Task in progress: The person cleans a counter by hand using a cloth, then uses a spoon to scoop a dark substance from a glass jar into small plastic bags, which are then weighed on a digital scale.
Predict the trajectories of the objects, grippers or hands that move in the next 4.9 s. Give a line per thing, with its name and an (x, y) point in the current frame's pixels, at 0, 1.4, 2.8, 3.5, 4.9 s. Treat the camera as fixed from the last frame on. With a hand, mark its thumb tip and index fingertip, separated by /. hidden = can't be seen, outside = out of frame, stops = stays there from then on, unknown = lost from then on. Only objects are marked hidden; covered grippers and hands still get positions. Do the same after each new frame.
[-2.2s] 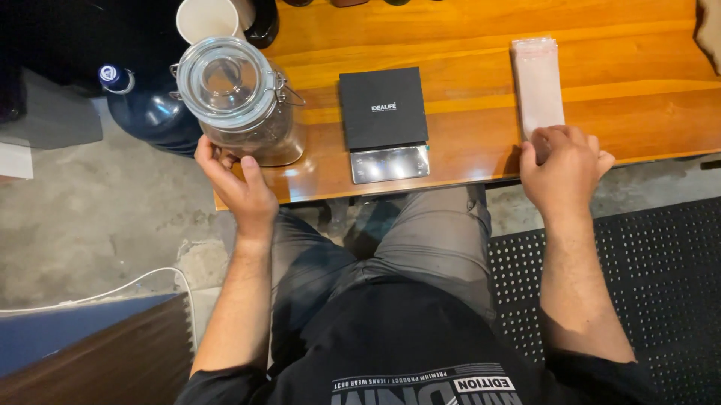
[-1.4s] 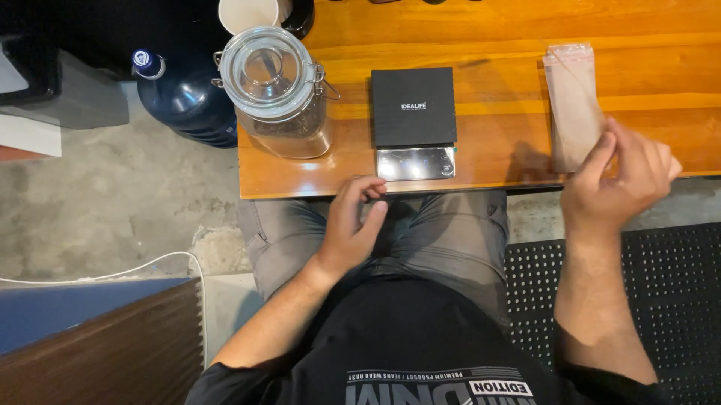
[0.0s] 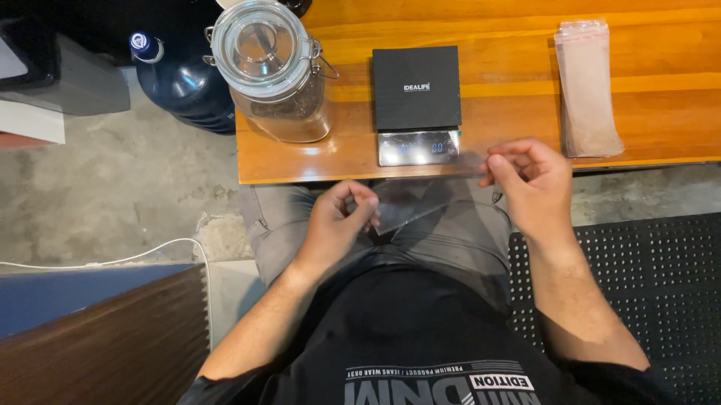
small clear plastic bag: (428, 194) (406, 96) (406, 96) (406, 96) (368, 233)
left hand: (376, 201)/(376, 198) (297, 177)/(291, 179) (315, 209)/(307, 202) (317, 208)/(309, 202) (374, 239)/(376, 230)
right hand: (492, 155)/(492, 144) (528, 83)/(528, 95) (439, 205)/(460, 191) (462, 202)/(477, 184) (388, 225)/(379, 219)

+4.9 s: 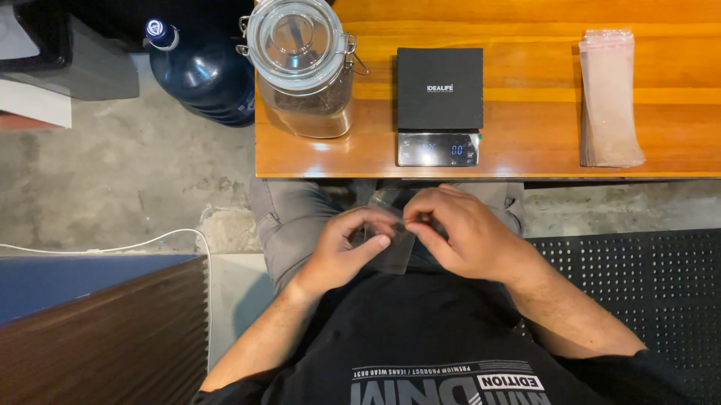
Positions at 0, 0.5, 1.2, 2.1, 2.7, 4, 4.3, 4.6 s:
small clear plastic bag: (389, 231) (370, 226) hidden outside outside hidden (85, 116) hidden
hinged glass jar lid: (294, 39) (294, 39) (294, 39) (275, 33) (285, 46) (289, 34) stops
left hand: (393, 237)/(395, 228) (357, 213)/(367, 224) unknown
right hand: (410, 223)/(402, 217) (434, 196)/(425, 179) (397, 5)/(363, 34) (355, 33)/(360, 33) (367, 27)/(370, 28) (338, 71)/(346, 3) (300, 107)/outside (292, 89)/outside

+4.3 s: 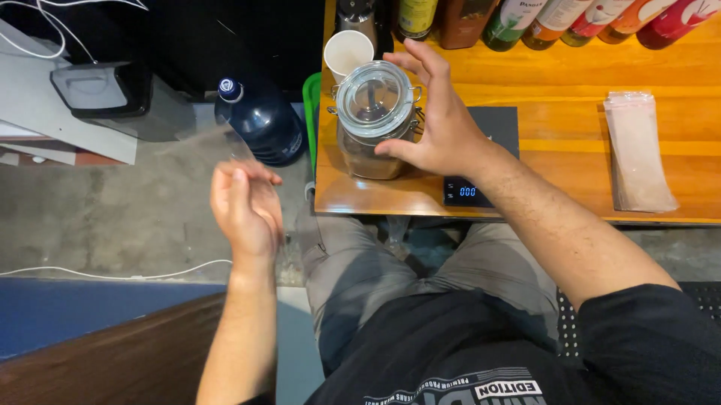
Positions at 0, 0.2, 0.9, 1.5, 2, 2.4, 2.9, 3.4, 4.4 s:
small clear plastic bag: (214, 155) hidden hidden hidden (256, 172) (269, 166) (453, 202) (440, 210) (394, 221)
hinged glass jar lid: (374, 99) (371, 97) (273, 117) (313, 113) stops
left hand: (241, 171)/(249, 178) (269, 201)/(278, 209) (265, 238)/(276, 246) (263, 241)/(273, 247) (264, 192)/(274, 198) (273, 189)/(286, 196) (441, 183)/(435, 181) (351, 202)/(396, 155) (370, 216)/(392, 198)
right hand: (374, 151)/(410, 46) (370, 137)/(387, 47) (280, 145)/(262, 96) (281, 104)/(239, 55) (482, 91)/(384, 101) (406, 245)/(320, 223) (463, 217)/(463, 211) (502, 218)/(483, 199) (448, 244)/(448, 227)

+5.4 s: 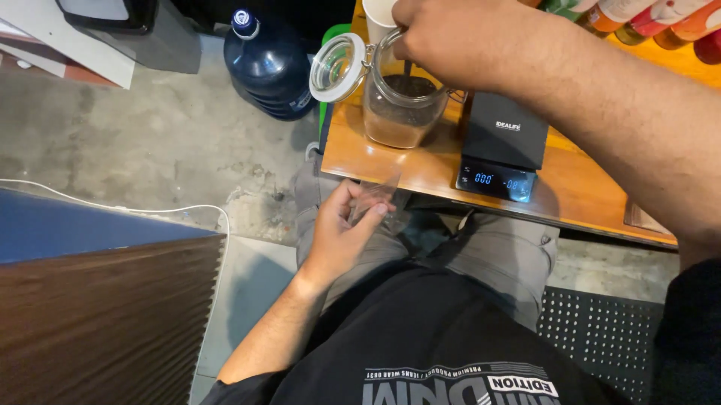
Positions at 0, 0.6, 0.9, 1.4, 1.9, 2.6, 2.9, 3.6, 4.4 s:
small clear plastic bag: (377, 194) (371, 178) (371, 173) (350, 129) (342, 71) (349, 61) (351, 64) (345, 60) (344, 70)
long metal spoon: (407, 70) (414, 63) (416, 62) (447, 45) (477, 32) (486, 17) (477, 10) outside (416, 65)
left hand: (383, 204)/(368, 209) (375, 196)/(367, 177) (377, 189)/(374, 169) (334, 124)/(337, 105) (333, 67)/(339, 34) (344, 43)/(348, 20) (342, 38)/(361, 23) (367, 72)/(360, 30) (343, 79)/(337, 38)
right hand: (440, 50)/(416, 58) (406, 71)/(414, 71) (409, 57)/(414, 65) (466, 3)/(454, 24) outside/(517, 1) outside outside outside (423, 46)/(412, 62)

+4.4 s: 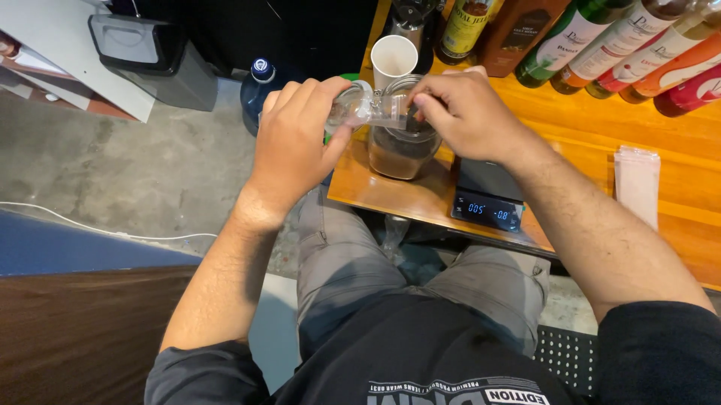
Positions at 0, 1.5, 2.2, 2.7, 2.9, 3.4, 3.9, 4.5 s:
small clear plastic bag: (351, 111) (360, 106) (370, 98) (370, 104) (362, 96) (351, 109) (350, 111) (357, 108)
long metal spoon: (412, 110) (469, 73) (443, 68) (462, 46) (481, 22) (419, 112) (447, 97) (480, 81)
left hand: (350, 119)/(347, 86) (366, 110)/(366, 74) (373, 114)/(379, 75) (364, 105)/(396, 90) (352, 97)/(382, 89) (347, 127)/(349, 78) (349, 120)/(350, 70) (359, 122)/(358, 69)
right hand: (418, 95)/(408, 108) (528, 47)/(511, 46) (497, 45)/(477, 49) (540, 12)/(507, 19) outside (428, 95)/(426, 99) (481, 67)/(463, 78) (539, 55)/(524, 57)

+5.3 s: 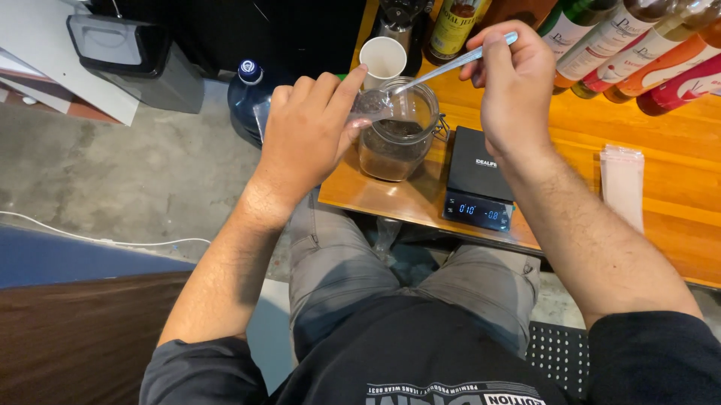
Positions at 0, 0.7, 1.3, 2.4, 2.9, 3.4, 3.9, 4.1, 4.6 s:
small clear plastic bag: (355, 109) (347, 131) (347, 146) (352, 125) (359, 123) (361, 120) (358, 124) (348, 141) (350, 156)
long metal spoon: (439, 71) (423, 74) (416, 85) (409, 116) (460, 90) (483, 62) (421, 80) (409, 84) (409, 103)
left hand: (368, 121)/(361, 69) (337, 108)/(383, 110) (349, 116)/(396, 124) (341, 143)/(348, 97) (343, 139)/(349, 91) (351, 140)/(356, 92) (358, 120)/(382, 106) (351, 113)/(387, 125) (359, 118)/(399, 137)
right hand: (494, 35)/(473, 46) (475, 29)/(456, 40) (459, 28)/(444, 45) (415, 98)/(407, 110) (508, 57)/(492, 66) (551, 24)/(537, 32) (464, 36)/(447, 51) (457, 39)/(440, 48) (451, 51)/(438, 63)

